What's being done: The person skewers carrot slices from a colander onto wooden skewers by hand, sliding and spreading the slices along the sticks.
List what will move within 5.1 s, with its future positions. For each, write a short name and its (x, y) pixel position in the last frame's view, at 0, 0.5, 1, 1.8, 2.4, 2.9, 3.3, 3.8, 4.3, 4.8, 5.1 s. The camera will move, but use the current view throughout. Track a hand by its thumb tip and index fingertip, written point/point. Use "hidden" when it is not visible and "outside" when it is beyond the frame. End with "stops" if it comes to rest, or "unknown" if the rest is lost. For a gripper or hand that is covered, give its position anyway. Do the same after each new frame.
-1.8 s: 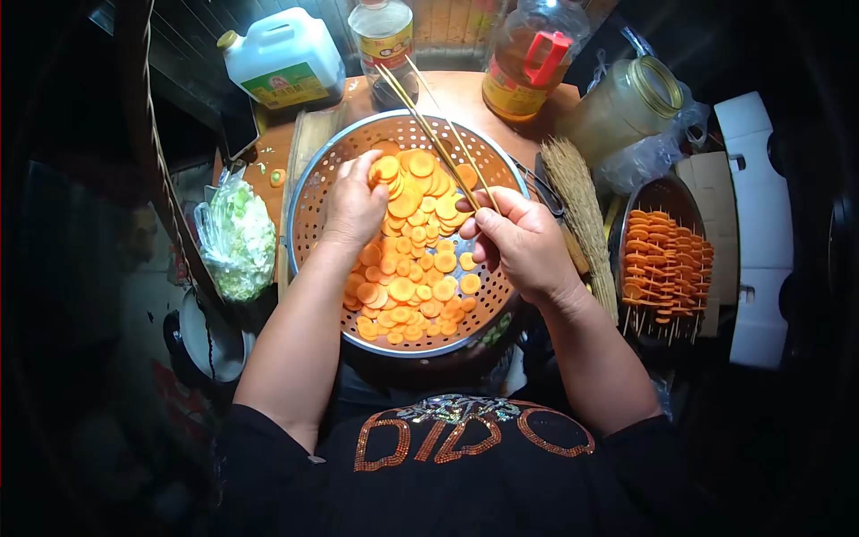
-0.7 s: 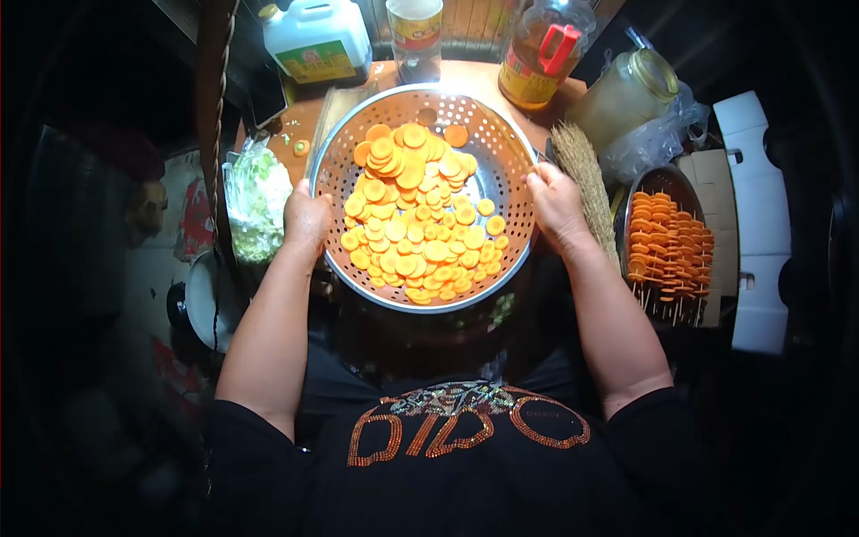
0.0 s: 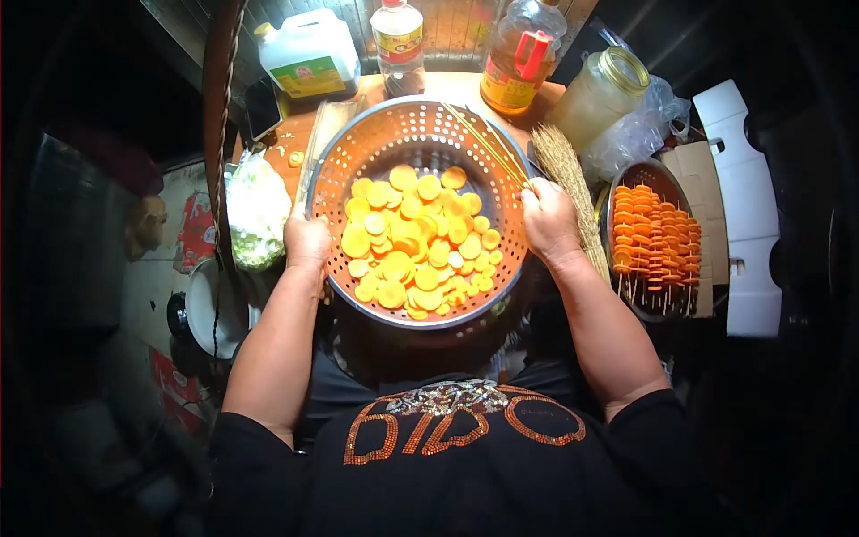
bunch of wooden skewers: (489, 146) (485, 128) (437, 145) (431, 167) (419, 180) (429, 168) (438, 149) (451, 151) (481, 137) (480, 145) (454, 157)
round carrot slice: hidden hidden hidden (408, 176) (372, 141) (369, 139) (409, 152) (434, 161) (478, 170) (474, 177) (461, 196)
round carrot slice: hidden hidden hidden hidden hidden hidden hidden hidden hidden (407, 198) (386, 172)
left hand: (323, 216)/(323, 204) (334, 168)/(327, 144) (395, 218)/(389, 205) (406, 175)/(398, 174) (365, 149)/(363, 145) (366, 148)/(361, 146) (411, 164)/(405, 157) (427, 166)/(424, 162) (403, 171)/(402, 165) (404, 203)/(398, 194) (388, 174)/(384, 169)
right hand: (527, 191)/(525, 194) (517, 171)/(515, 170) (478, 190)/(467, 195) (479, 206)/(468, 209) (476, 227)/(479, 223) (474, 222)/(481, 227) (473, 214)/(482, 218) (479, 201)/(474, 205) (495, 182)/(487, 184) (493, 191)/(484, 191) (483, 207)/(476, 210)

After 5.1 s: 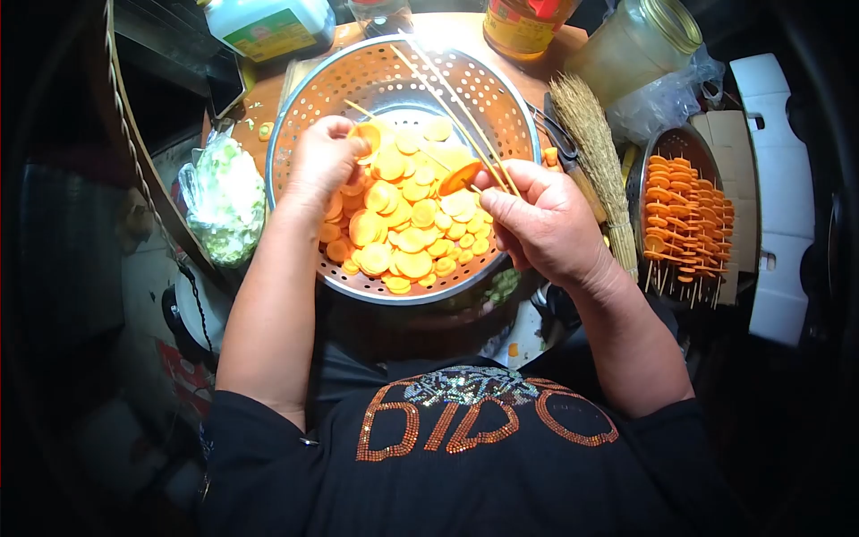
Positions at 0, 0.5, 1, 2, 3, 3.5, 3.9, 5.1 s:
bunch of wooden skewers: (447, 124) (413, 133) (425, 133) (471, 102) (430, 127) (431, 130) (446, 124) (527, 86)
round carrot slice: (459, 179) (445, 189) (447, 186) (474, 151) (451, 186) (453, 191) (461, 182) (523, 136)
round carrot slice: (364, 140) (304, 104) (368, 115) (456, 129) (426, 167) (429, 173) (440, 161) (506, 111)
round carrot slice: hidden hidden hidden hidden (335, 108) (315, 98) (384, 108) (488, 87)
left hand: (367, 142)/(361, 136) (300, 113)/(293, 104) (370, 125)/(363, 117) (390, 173)/(376, 159) (324, 110)/(324, 110) (314, 109)/(305, 101) (376, 122)/(371, 110) (446, 163)/(433, 143)
right hand: (489, 195)/(480, 198) (469, 204)/(461, 203) (471, 207)/(461, 202) (499, 175)/(487, 171) (476, 203)/(468, 200) (481, 211)/(472, 207) (486, 200)/(476, 194) (546, 162)/(531, 159)

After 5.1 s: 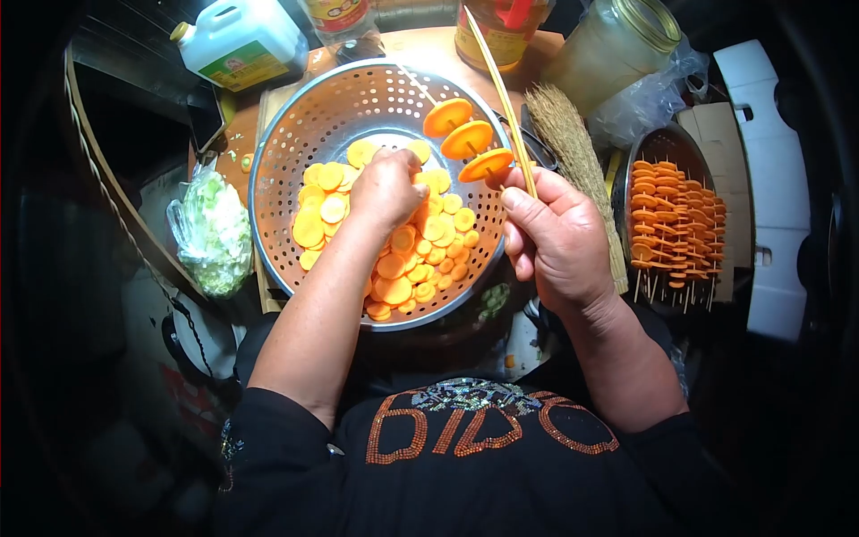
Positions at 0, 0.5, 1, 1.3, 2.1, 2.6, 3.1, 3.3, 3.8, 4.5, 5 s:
bunch of wooden skewers: (487, 111) (457, 145) (406, 160) (411, 162) (445, 156) (460, 136) (469, 129) (474, 129) (478, 127) stops
round carrot slice: (486, 165) (458, 198) (429, 223) (432, 225) (448, 209) (459, 194) (467, 191) stops
round carrot slice: (467, 140) (436, 176) (403, 204) (407, 206) (424, 187) (436, 172) (445, 169) stops
round carrot slice: (447, 117) (414, 158) (377, 189) (381, 191) (401, 169) (414, 152) (423, 150) (426, 149) (428, 147) (432, 145) (427, 150)
round carrot slice: hidden (367, 120) (292, 123) (288, 123) (388, 148) (398, 136) (406, 132) (409, 129) (412, 128) (416, 125) (410, 131)
left hand: (421, 188)/(408, 167) (358, 125)/(356, 123) (288, 132)/(287, 134) (288, 132)/(284, 129) (383, 164)/(379, 151) (361, 155)/(361, 138) (391, 187)/(387, 165) (391, 199)/(384, 171) (392, 197)/(384, 173) (384, 173)/(378, 157) (397, 184)/(394, 177)
right hand: (511, 191)/(497, 187) (486, 215)/(475, 212) (457, 242)/(447, 235) (459, 243)/(451, 235) (473, 230)/(464, 222) (485, 216)/(476, 212) (493, 213)/(485, 211) (495, 212)/(487, 210) unknown

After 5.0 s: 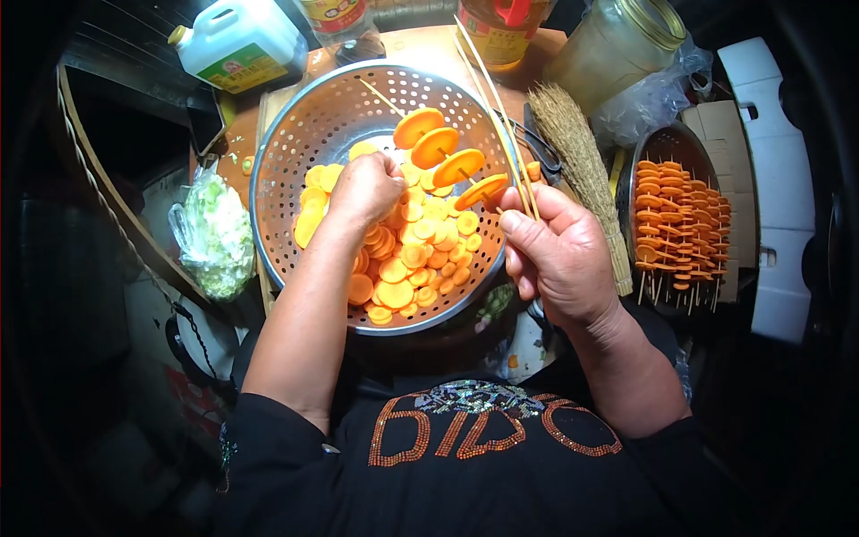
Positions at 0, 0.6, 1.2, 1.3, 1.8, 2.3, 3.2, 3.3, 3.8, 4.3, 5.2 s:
bunch of wooden skewers: (483, 131) (479, 134) (450, 159) (445, 162) (436, 165) (432, 167) (424, 186) (423, 188) (418, 199) (422, 194) (408, 188)
round carrot slice: (474, 196) (468, 201) (445, 223) (443, 222) (442, 228) (443, 230) (445, 247) (444, 248) (442, 256) (445, 251) (436, 253)
round carrot slice: (450, 173) (444, 179) (421, 203) (417, 204) (415, 210) (417, 214) (424, 225) (424, 225) (425, 233) (426, 228) (410, 233)
round carrot slice: (427, 154) (421, 160) (397, 185) (394, 187) (392, 193) (394, 195) (407, 202) (407, 202) (408, 210) (406, 207) (391, 212)
round carrot slice: (410, 135) (403, 142) (376, 171) (371, 173) (369, 179) (372, 182) (387, 184) (388, 185) (392, 192) (388, 188) (372, 196)
round carrot slice: hidden hidden (345, 127) (334, 129) (309, 125) (307, 128) (329, 123) (330, 124) (343, 126) (332, 122) (321, 134)
left hand: (398, 186)/(395, 179) (395, 187)/(392, 173) (339, 135)/(340, 127) (327, 134)/(325, 125) (299, 130)/(299, 136) (303, 134)/(302, 123) (324, 130)/(322, 119) (326, 130)/(324, 119) (341, 132)/(339, 122) (329, 129)/(325, 118) (316, 143)/(314, 133)

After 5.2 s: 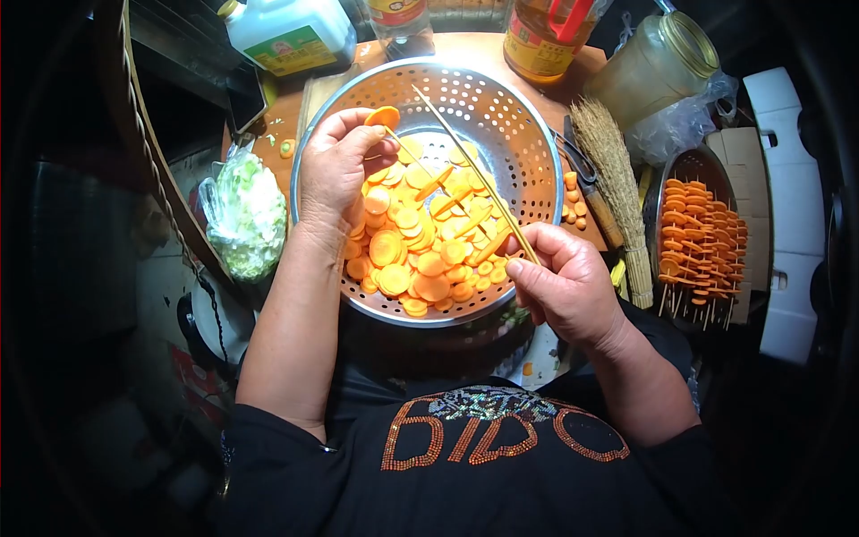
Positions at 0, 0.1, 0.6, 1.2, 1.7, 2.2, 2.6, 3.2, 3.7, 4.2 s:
bunch of wooden skewers: (470, 180) (472, 171) (484, 166) (523, 154) (515, 153) (468, 173) (465, 173) (477, 174) (482, 168) (487, 163)
round carrot slice: (491, 244) (492, 240) (496, 230) (518, 197) (517, 206) (485, 235) (484, 236) (493, 242) (497, 240) (497, 229)
round carrot slice: (468, 223) (471, 217) (475, 206) (502, 175) (500, 185) (464, 214) (462, 216) (471, 220) (475, 218) (479, 207)
round carrot slice: (451, 201) (452, 195) (458, 185) (485, 153) (484, 163) (445, 195) (442, 197) (453, 199) (457, 198) (462, 186)
round carrot slice: (434, 184) (434, 176) (441, 166) (471, 132) (469, 144) (425, 178) (423, 181) (436, 181) (441, 177) (447, 168)
round carrot slice: (381, 119) (400, 127) (430, 144) (465, 117) (463, 130) (416, 165) (414, 166) (427, 167) (434, 162) (440, 152)
round carrot slice: hidden hidden hidden hidden hidden (365, 118) (363, 118) (383, 117) (399, 123) (426, 132)
left hand: (375, 127)/(373, 119) (395, 135)/(394, 125) (425, 150)/(425, 141) (411, 158)/(414, 147) (417, 178)/(409, 164) (361, 126)/(362, 118) (360, 127)/(356, 120) (383, 126)/(373, 118) (394, 133)/(388, 123) (419, 145)/(421, 133)
right hand: (511, 265)/(503, 256) (510, 262)/(502, 254) (513, 249)/(507, 245) (539, 217)/(528, 210) (536, 228)/(528, 221) (506, 251)/(497, 246) (505, 256)/(498, 250) (512, 261)/(505, 254) (514, 259)/(509, 254) (517, 246)/(512, 242)

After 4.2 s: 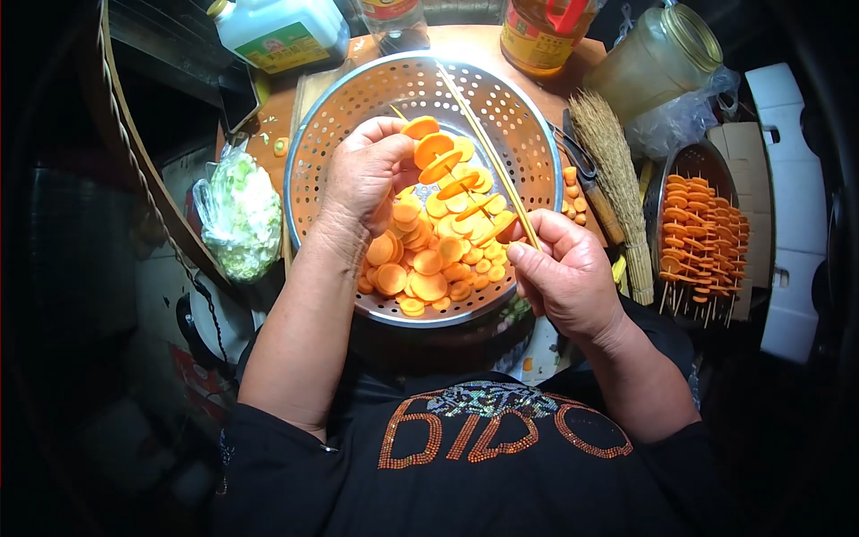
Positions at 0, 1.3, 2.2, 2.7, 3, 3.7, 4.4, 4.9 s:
bunch of wooden skewers: (483, 161) (490, 178) (490, 161) (511, 157) (525, 157) (537, 147) (532, 161) (492, 173)
round carrot slice: (494, 230) (491, 242) (494, 228) (509, 212) (518, 206) (531, 205) (523, 211) (501, 236)
round carrot slice: (475, 207) (478, 217) (479, 205) (493, 189) (504, 182) (519, 178) (509, 186) (483, 212)
round carrot slice: (458, 185) (468, 194) (464, 181) (480, 167) (491, 159) (505, 155) (495, 163) (466, 190)
round carrot slice: (442, 166) (458, 175) (452, 162) (469, 148) (479, 139) (494, 135) (484, 143) (450, 173)
round carrot slice: (434, 150) (454, 158) (448, 147) (464, 132) (476, 124) (492, 118) (482, 126) (445, 157)
round carrot slice: (420, 129) (446, 140) (436, 130) (454, 116) (466, 108) (484, 103) (473, 111) (431, 140)
left hand: (413, 142)/(415, 130) (441, 145)/(448, 139) (381, 132)/(383, 126) (417, 197)/(415, 194) (423, 188)/(416, 178) (453, 202)/(455, 185) (479, 232)/(485, 213) (399, 127)/(394, 120)
right hand: (515, 248)/(509, 243) (508, 265)/(500, 253) (510, 248)/(501, 241) (523, 232)/(516, 224) (534, 226)/(522, 215) (545, 222)/(533, 215) (538, 235)/(525, 220) (520, 255)/(514, 252)

